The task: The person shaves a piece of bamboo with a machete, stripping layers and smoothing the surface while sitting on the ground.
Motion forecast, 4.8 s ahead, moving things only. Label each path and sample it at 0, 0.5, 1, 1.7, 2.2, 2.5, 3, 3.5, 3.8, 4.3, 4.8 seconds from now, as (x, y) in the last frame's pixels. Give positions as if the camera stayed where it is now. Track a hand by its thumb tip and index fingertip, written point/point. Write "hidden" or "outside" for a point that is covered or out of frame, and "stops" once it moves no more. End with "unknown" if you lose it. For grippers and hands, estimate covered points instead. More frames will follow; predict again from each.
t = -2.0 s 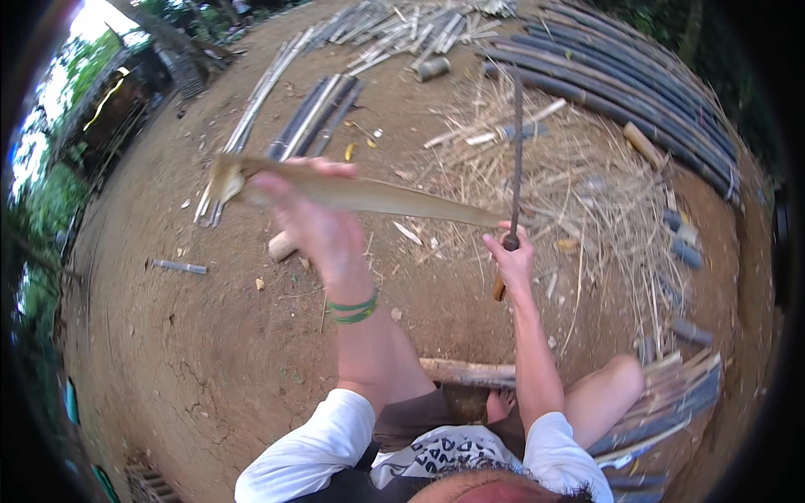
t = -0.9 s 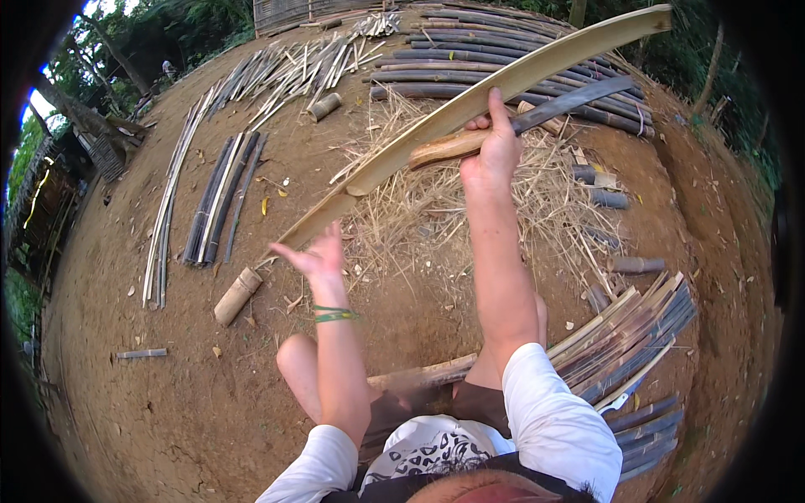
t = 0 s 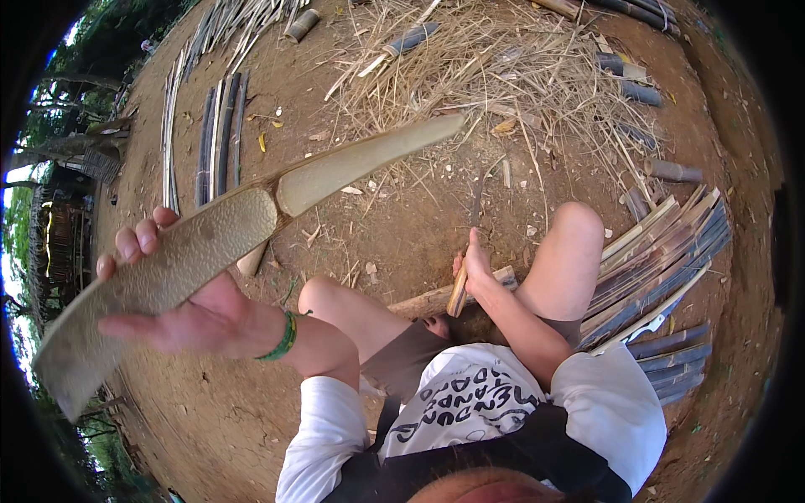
long split bamboo slat: (314, 179) (387, 178) (388, 173) (370, 201) (347, 205) (336, 203) (339, 203) (353, 175) (338, 174) (324, 172) (332, 160)
machete with wooden handle: (474, 220) (358, 197) (406, 199) (406, 200) (407, 200) (434, 203) (409, 201) (467, 190) (450, 205) (449, 206) (440, 211)
left hand: (107, 326)/(110, 259) (210, 332)/(240, 267) (204, 324)/(236, 265) (168, 350)/(187, 304) (158, 316)/(170, 280) (150, 299)/(163, 265) (161, 286)/(179, 259) (155, 246)/(179, 222) (146, 238)/(171, 216) (142, 211)/(166, 195) (118, 271)/(154, 170)
right hand: (474, 227)/(462, 255) (415, 246)/(427, 268) (426, 231)/(440, 255) (433, 235)/(443, 262) (440, 228)/(455, 254) (445, 223)/(458, 251) (439, 218)/(450, 240) (459, 199)/(460, 230) (449, 208)/(453, 235) (451, 208)/(453, 236) (443, 217)/(442, 249)

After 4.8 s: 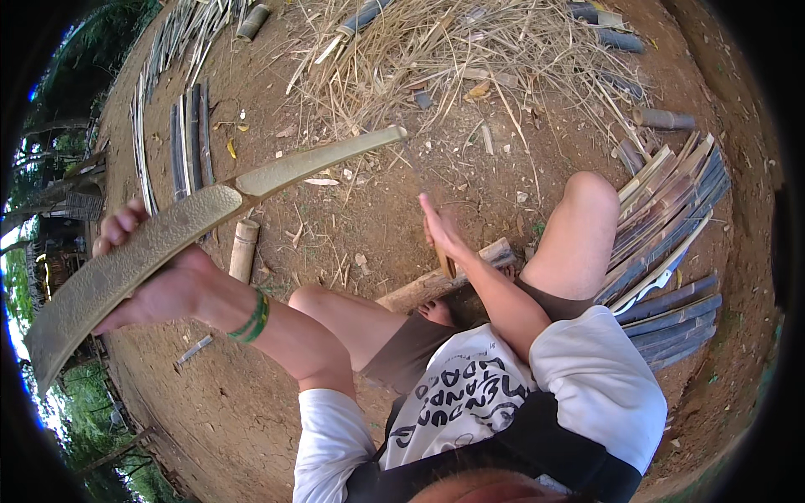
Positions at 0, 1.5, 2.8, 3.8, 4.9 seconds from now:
long split bamboo slat: (277, 175) (294, 127) (288, 122) (308, 138) (303, 153)
machete with wooden handle: (421, 191) (443, 186) (445, 203) (392, 172) (428, 189)
left hand: (96, 348)/(98, 240) (53, 235)/(101, 181) unknown
right hand: (425, 198)/(429, 231) (439, 186)/(444, 221) (447, 208)/(448, 240) (413, 213)/(423, 251) (433, 206)/(440, 245)

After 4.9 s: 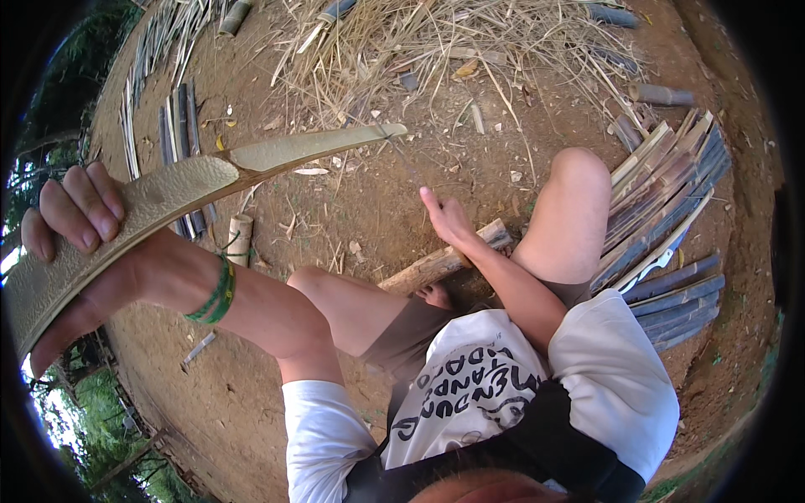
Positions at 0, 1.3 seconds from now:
machete with wooden handle: (413, 176) (427, 186)

